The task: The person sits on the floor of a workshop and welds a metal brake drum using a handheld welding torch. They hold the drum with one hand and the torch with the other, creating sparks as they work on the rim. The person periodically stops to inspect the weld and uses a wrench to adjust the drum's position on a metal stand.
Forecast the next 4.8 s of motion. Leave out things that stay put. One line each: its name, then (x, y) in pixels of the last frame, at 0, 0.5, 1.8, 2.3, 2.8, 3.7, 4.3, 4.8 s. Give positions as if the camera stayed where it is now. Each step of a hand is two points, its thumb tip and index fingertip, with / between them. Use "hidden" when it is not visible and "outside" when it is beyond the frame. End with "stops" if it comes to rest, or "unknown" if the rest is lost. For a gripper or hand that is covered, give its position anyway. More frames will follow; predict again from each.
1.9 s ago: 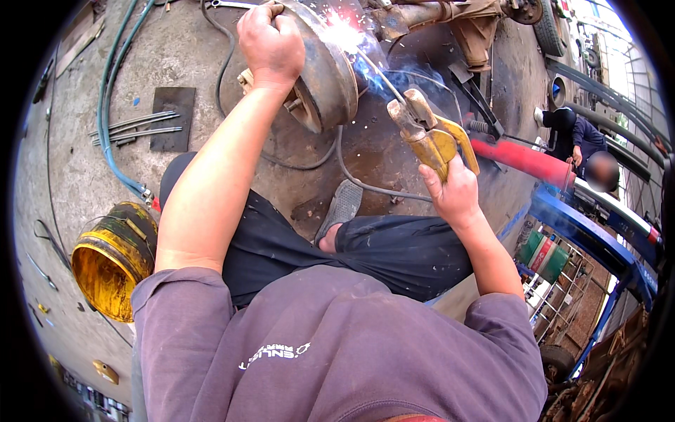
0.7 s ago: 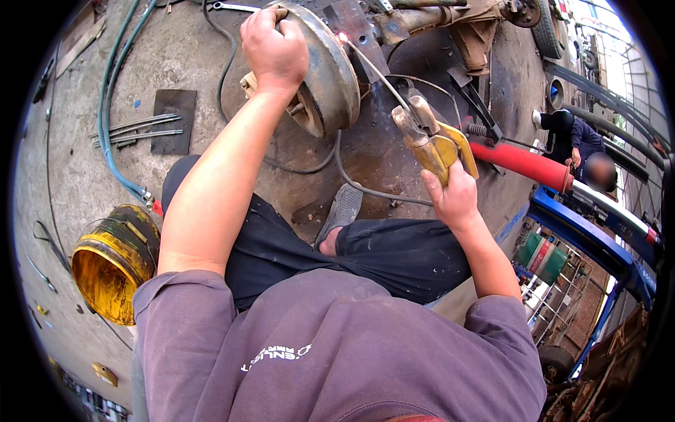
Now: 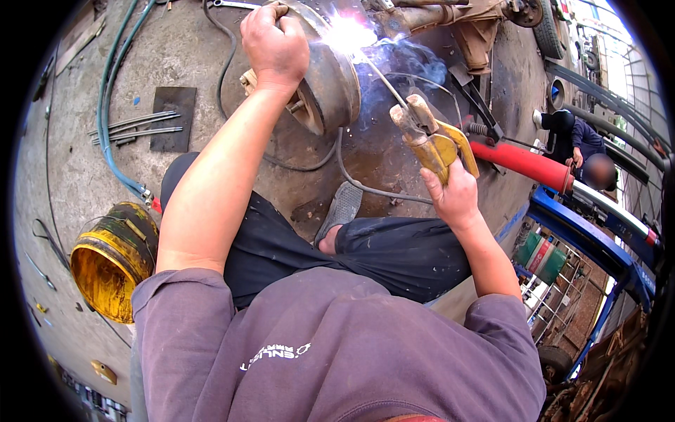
yellow welding electrode holder with rod: (435, 145) (433, 146) (433, 147) (433, 146) (442, 146) (429, 147) (484, 145) (458, 228)
metal brake drum on rusty axle: (321, 76) (320, 76) (320, 76) (321, 77) (321, 76) (322, 78) (321, 74) (293, 73)
left hand: (282, 18)/(284, 9) (280, 19)/(283, 8) (280, 18)/(281, 8) (282, 18)/(283, 8) (282, 17)/(282, 8) (281, 18)/(282, 7) (286, 17)/(286, 11) (261, 13)/(262, 5)
right hand: (421, 172)/(442, 159) (421, 172)/(442, 160) (422, 174)/(441, 161) (419, 172)/(440, 156) (426, 175)/(444, 156) (419, 173)/(440, 160) (463, 170)/(474, 154) (458, 223)/(457, 225)

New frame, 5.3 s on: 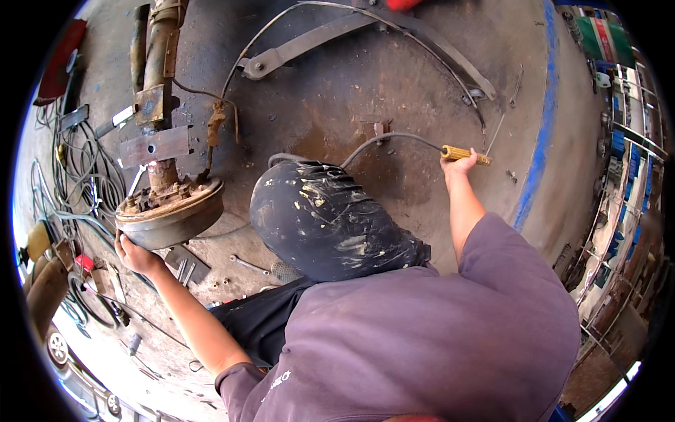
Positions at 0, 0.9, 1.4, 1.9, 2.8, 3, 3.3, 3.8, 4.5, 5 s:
long steel combination wrench: (517, 84) (517, 84) (517, 84) (517, 84) (517, 84) (517, 84) (517, 84) (519, 89) (513, 110) outside
metal brake drum on rusty axle: (172, 216) (173, 223) (169, 197) (174, 187) (169, 205) (161, 209) stops
left hand: (121, 236)/(119, 228) (124, 245)/(124, 238) (125, 222)/(127, 217) (137, 202)/(132, 199) (116, 205)/(114, 201) (108, 213)/(106, 216) (118, 233)/(104, 238) (145, 316)/(143, 329) (148, 278)/(143, 281) (127, 280)/(130, 278)
right hand: (471, 148)/(460, 147) (477, 153)/(466, 156) (383, 110)/(379, 113) (376, 138)/(371, 139) (427, 166)/(420, 168) (474, 133)/(471, 132) (502, 108)/(502, 111) (507, 101)/(512, 105) (506, 113)/(505, 117) (421, 46)/(413, 27)

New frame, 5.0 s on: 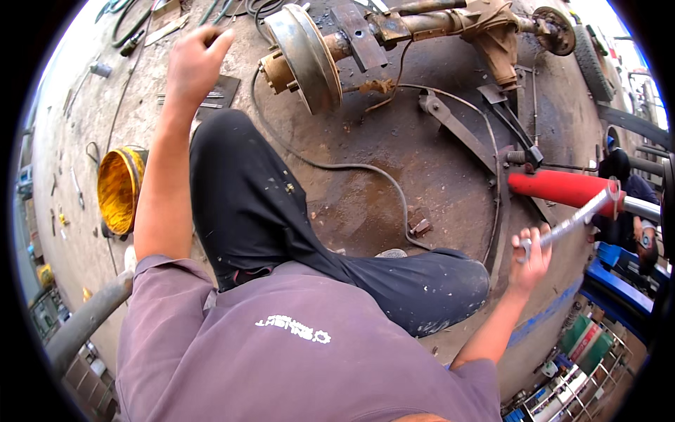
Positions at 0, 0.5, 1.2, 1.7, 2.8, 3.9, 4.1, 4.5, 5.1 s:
long steel combination wrench: (570, 223) (326, 22) (325, 15) (321, 16) (328, 19) (351, 40) (360, 46) (370, 61) (381, 50)
metal brake drum on rusty axle: (303, 60) (308, 57) (310, 58) (313, 60) (315, 60) (314, 61) (317, 59) (313, 63) (314, 66)
left hand: (234, 37)/(228, 41) (300, 63)/(299, 41) (298, 65)/(301, 45) (310, 42)/(297, 26) (309, 44)/(303, 24) (308, 34)/(302, 19) (310, 32)/(304, 18) (306, 31)/(301, 17) (300, 29)/(295, 15)
right hand: (534, 233)/(538, 222) (365, 58)/(373, 54) (368, 50)/(368, 49) (356, 38)/(357, 40) (358, 38)/(360, 39) (389, 83)/(388, 76) (396, 90)/(395, 82) (409, 112)/(411, 102) (410, 101)/(412, 92)

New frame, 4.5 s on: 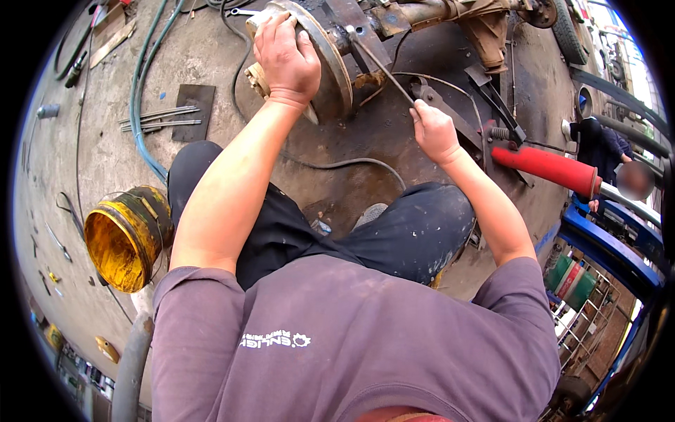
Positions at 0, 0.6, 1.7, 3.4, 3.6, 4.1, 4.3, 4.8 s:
long steel combination wrench: (382, 68) (394, 55) (375, 45) (382, 53) (385, 48) (376, 23) (376, 22) (374, 16)
right hand: (414, 112)/(416, 102) (416, 102)/(417, 93) (411, 90)/(412, 85) (400, 101)/(402, 98) (403, 95)/(404, 91) (387, 54)/(389, 56) (385, 53)/(386, 55) (387, 49)/(388, 51)

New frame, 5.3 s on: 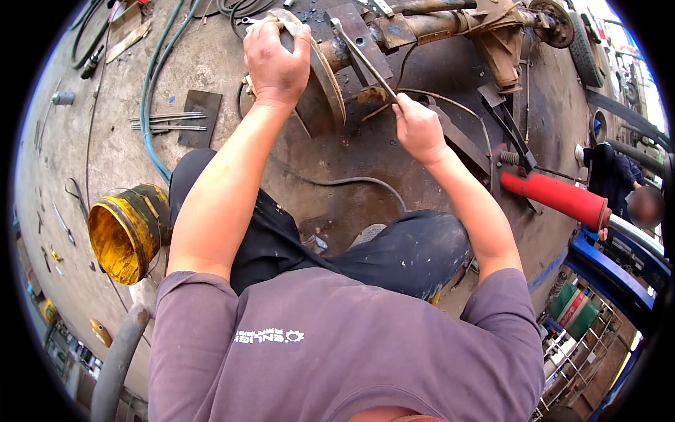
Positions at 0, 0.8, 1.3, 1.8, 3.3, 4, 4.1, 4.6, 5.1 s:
yellow welding electrode holder with rod: (437, 298) (437, 298) (437, 298) (434, 294) (431, 133) (349, 123) (347, 120) stops
long steel combination wrench: (366, 62) (385, 254) (387, 309) (387, 309) hidden hidden hidden hidden hidden
metal brake drum on rusty axle: (303, 76) (263, 61) (253, 53) (275, 63) (291, 50) stops
left hand: (308, 28)/(285, 23) outside/(243, 1) outside (270, 19)/(259, 8) outside outside outside stops
right hand: (398, 111)/(399, 100) (394, 282)/(392, 280) (392, 315)/(387, 319) (435, 293)/(431, 289) (416, 150)/(428, 145) (355, 145)/(365, 142) (352, 143)/(363, 139) (351, 136)/(365, 134) (352, 140)/(368, 134)

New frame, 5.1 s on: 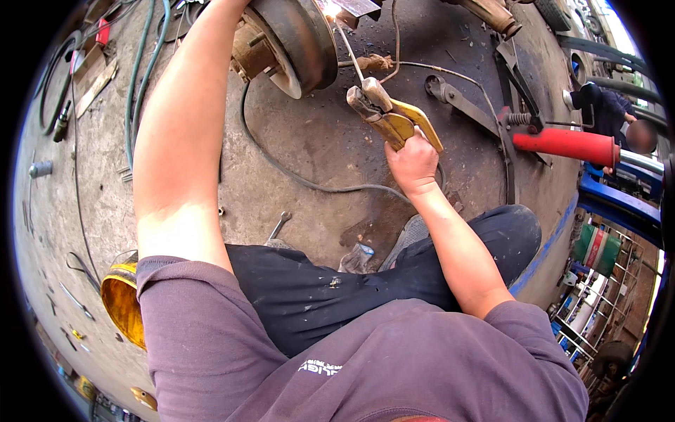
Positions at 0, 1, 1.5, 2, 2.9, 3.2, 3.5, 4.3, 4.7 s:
yellow welding electrode holder with rod: (393, 119) (406, 120) (393, 121) (390, 115) (393, 114) (406, 113) (399, 117) (393, 111) (394, 111)

